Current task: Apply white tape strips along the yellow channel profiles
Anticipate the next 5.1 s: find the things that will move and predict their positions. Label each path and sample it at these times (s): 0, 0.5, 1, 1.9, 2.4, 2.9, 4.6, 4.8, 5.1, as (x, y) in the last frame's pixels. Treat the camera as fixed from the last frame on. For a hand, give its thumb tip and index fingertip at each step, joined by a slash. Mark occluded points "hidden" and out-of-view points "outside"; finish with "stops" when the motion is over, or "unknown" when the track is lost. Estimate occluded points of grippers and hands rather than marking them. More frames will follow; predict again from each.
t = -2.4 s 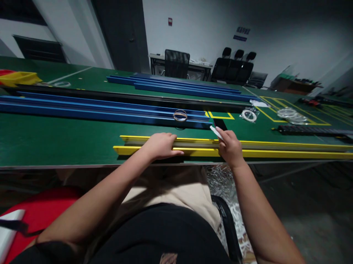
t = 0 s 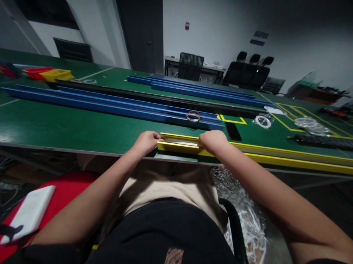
long yellow channel profile: (276, 156) (276, 156) (274, 156) (269, 158) (255, 155) (209, 151) (159, 147) (156, 147) (154, 147)
white tape roll: (212, 142) (220, 142) (221, 143) hidden hidden (235, 151) hidden hidden (244, 151)
left hand: (165, 141)/(160, 143) (162, 140)/(160, 137) (185, 143)/(187, 143) (149, 142)/(148, 142) (195, 148)/(195, 145) (174, 146)/(171, 145) (155, 144)/(152, 144) (172, 146)/(170, 144) (204, 151)/(202, 149)
right hand: (200, 145)/(204, 143) (199, 144)/(200, 141) (199, 143)/(199, 141) (205, 148)/(214, 146) unknown

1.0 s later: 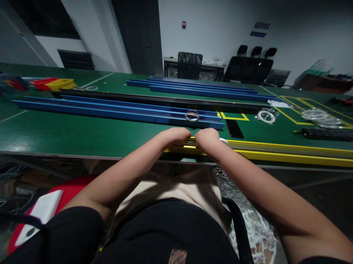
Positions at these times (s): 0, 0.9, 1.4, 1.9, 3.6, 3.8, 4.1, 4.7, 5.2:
long yellow channel profile: (276, 153) (267, 157) (256, 153) (206, 151) (153, 149) (152, 149) (153, 148) (125, 147) (121, 145)
white tape roll: (221, 142) hidden hidden (235, 149) hidden hidden (245, 149) (237, 151) hidden
left hand: (184, 144)/(186, 143) (148, 144)/(147, 144) (194, 148)/(194, 145) (173, 147)/(170, 146) (153, 146)/(151, 146) (171, 147)/(169, 145) (203, 150)/(202, 148) (169, 146)/(165, 146) (179, 147)/(175, 145)
right hand: (198, 143)/(199, 141) (204, 148)/(214, 144) unknown

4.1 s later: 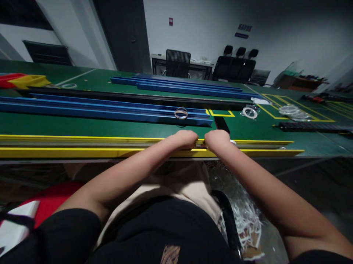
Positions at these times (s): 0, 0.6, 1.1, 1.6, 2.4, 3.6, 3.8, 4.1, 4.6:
long yellow channel profile: (141, 147) (109, 146) (105, 145) (113, 145) (77, 144) (85, 146) (84, 146) (82, 145) (74, 145)
white tape roll: (231, 143) (223, 145) hidden hidden hidden (216, 142) (215, 143) (216, 143) (218, 142)
left hand: (192, 146)/(191, 144) (158, 144)/(154, 144) (168, 144)/(165, 143) (199, 145)/(198, 143) (163, 144)/(160, 143) (194, 144)/(194, 144) (194, 143)/(194, 144) (195, 143)/(195, 144) (200, 146)/(193, 143)
right hand: (203, 145)/(208, 141) (207, 142)/(210, 140) (208, 145)/(214, 141) (208, 145)/(212, 143) (202, 145)/(210, 141) (204, 144)/(205, 142) (204, 144)/(205, 142) (206, 142)/(207, 139) (210, 142)/(214, 134)

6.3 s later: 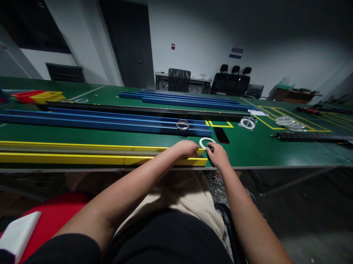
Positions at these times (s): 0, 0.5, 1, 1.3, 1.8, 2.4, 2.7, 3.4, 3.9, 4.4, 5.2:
long yellow channel profile: (88, 154) (89, 154) (94, 155) (93, 154) (87, 154) (66, 154) (90, 155) (178, 156) (223, 158) (245, 159) (258, 156)
white tape roll: (207, 143) (207, 143) (208, 142) (208, 142) (207, 143) (164, 142) stops
left hand: (197, 156)/(194, 153) (197, 155)/(194, 153) (198, 155)/(195, 153) (198, 154)/(197, 151) (160, 164)/(161, 146) (159, 164)/(160, 147) (146, 163)/(147, 144) (151, 163)/(150, 144) (170, 162)/(163, 150) (158, 164)/(156, 150) (176, 156)/(177, 143)
right hand: (208, 148)/(207, 144) (207, 149)/(205, 148) (203, 155)/(202, 153) (203, 154)/(202, 154) (207, 148)/(205, 147) (166, 155)/(175, 151) (203, 149)/(207, 152) (227, 150)/(226, 150) (188, 151)/(192, 149) (240, 151)/(238, 152) (194, 147)/(195, 152)

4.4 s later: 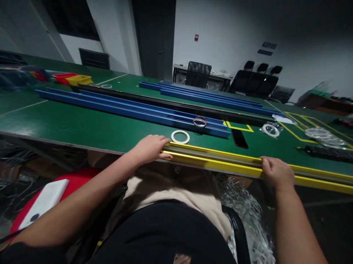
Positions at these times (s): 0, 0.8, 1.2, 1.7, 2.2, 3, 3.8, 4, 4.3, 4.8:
long yellow channel profile: (270, 170) (291, 170) (282, 168) (278, 167) (275, 166) (272, 166) (271, 166) (274, 168) stops
white tape backing strip: hidden hidden hidden hidden hidden hidden hidden hidden (185, 146) (195, 145)
left hand: (173, 158)/(173, 144) (192, 153)/(194, 140) (185, 154)/(186, 140) (178, 145)/(177, 143) (175, 151)/(179, 148) (174, 152)/(180, 147) (173, 151)/(179, 149) (175, 150)/(181, 149) (181, 146)/(180, 147) (195, 145)/(193, 145)
right hand: (262, 160)/(258, 160) (211, 147)/(211, 152) (211, 149)/(209, 148) (211, 150)/(209, 147) (210, 149)/(209, 147) (210, 149)/(209, 146) (211, 150)/(209, 147) (210, 149)/(209, 147) (208, 149)/(207, 147) (196, 145)/(196, 147)

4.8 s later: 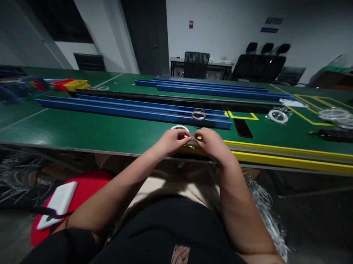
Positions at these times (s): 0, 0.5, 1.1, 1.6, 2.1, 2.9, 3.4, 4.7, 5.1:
long yellow channel profile: (281, 155) (289, 158) (283, 159) (271, 160) (272, 159) (272, 158) (253, 158) (211, 151) (192, 149)
white tape backing strip: (192, 139) (216, 134) (206, 146) (193, 145) (201, 140) (208, 142) (213, 144) (215, 141) (221, 140)
left hand: (192, 139)/(190, 140) (217, 153)/(207, 141) (181, 151)/(175, 138) (167, 149)/(163, 137) (168, 149)/(165, 137) (206, 153)/(198, 143) (179, 153)/(174, 138) (196, 155)/(191, 140) (179, 152)/(176, 138)
right hand: (194, 139)/(195, 141) (215, 136)/(216, 136) (211, 141)/(211, 143) (202, 143)/(209, 149) (203, 129)/(210, 137) (202, 146)/(209, 151) (232, 132)/(232, 140) (222, 131)/(229, 135) (213, 142)/(219, 140)

